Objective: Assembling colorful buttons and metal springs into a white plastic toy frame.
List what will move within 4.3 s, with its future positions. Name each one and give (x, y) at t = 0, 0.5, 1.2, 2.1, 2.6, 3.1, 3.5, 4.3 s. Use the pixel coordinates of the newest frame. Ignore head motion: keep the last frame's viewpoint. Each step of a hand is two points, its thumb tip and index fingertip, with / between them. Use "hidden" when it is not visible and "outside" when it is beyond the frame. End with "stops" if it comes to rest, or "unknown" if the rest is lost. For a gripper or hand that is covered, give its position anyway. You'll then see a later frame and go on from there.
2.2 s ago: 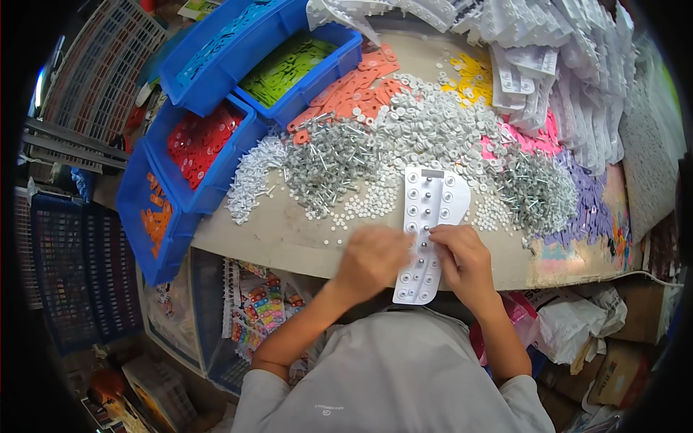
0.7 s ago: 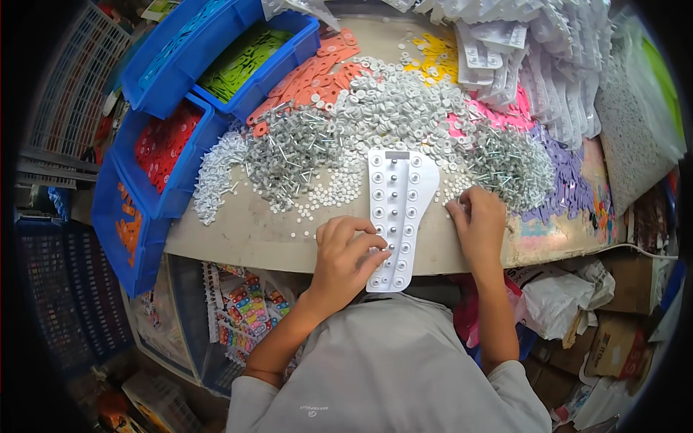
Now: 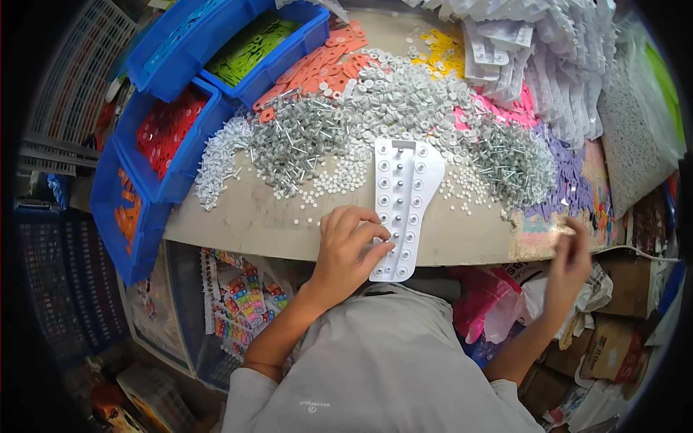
small white round button: hidden hidden hidden hidden hidden hidden (369, 130) (395, 143)
small white round button: hidden hidden hidden hidden hidden hidden (470, 142) (433, 143)
left hand: (387, 246)/(383, 238) (395, 249)/(390, 243) (389, 277)/(397, 245) (390, 279)/(395, 230) (396, 277)/(400, 223) (369, 137)/(369, 131) (367, 140)/(367, 134) (397, 148)/(392, 142)
right hand: (566, 237)/(569, 221) (462, 266)/(476, 255) (405, 268)/(412, 264) (401, 269)/(402, 264) (468, 165)/(470, 160) (466, 161)/(467, 157) (474, 152)/(475, 151) (435, 148)/(437, 144)

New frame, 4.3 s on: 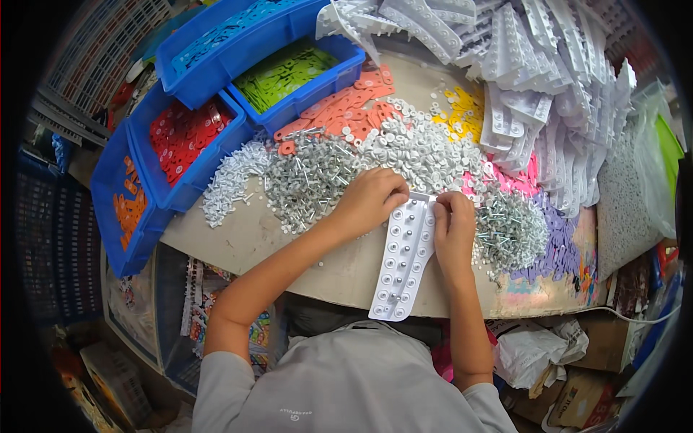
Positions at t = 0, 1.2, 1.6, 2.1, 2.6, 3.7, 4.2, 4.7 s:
left hand: (404, 201)/(400, 194) (380, 192)/(376, 188) (376, 188)/(374, 181) (397, 214)/(396, 208) (391, 203)/(389, 199) (382, 214)/(384, 205) (396, 232)/(396, 225) (389, 219)/(389, 215)
right hand: (438, 206)/(441, 202) (477, 225)/(478, 221) (459, 215)/(462, 211) (445, 224)/(448, 220) (432, 224)/(435, 219) (469, 215)/(469, 212) (433, 240)/(435, 236) (425, 238)/(428, 234)

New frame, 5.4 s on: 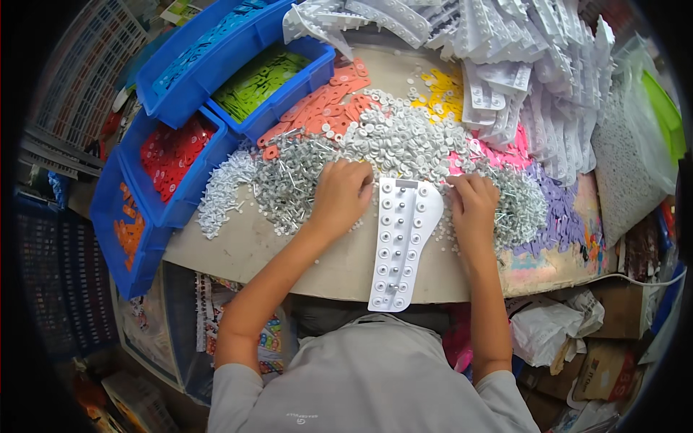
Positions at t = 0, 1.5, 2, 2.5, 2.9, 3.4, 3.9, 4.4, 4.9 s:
left hand: (371, 187)/(369, 182) (390, 242)/(385, 236) (368, 213)/(364, 210) (355, 189)/(353, 184) (385, 252)/(385, 244) (387, 255)/(385, 248) (371, 206)/(369, 199) (371, 193)/(366, 189) (381, 254)/(381, 248)
right hand: (457, 190)/(456, 183) (418, 242)/(423, 237) (440, 239)/(442, 236) (461, 229)/(464, 227) (456, 237)/(459, 233) (416, 255)/(418, 252) (417, 256)/(419, 249) (450, 201)/(453, 196) (444, 200)/(443, 193)

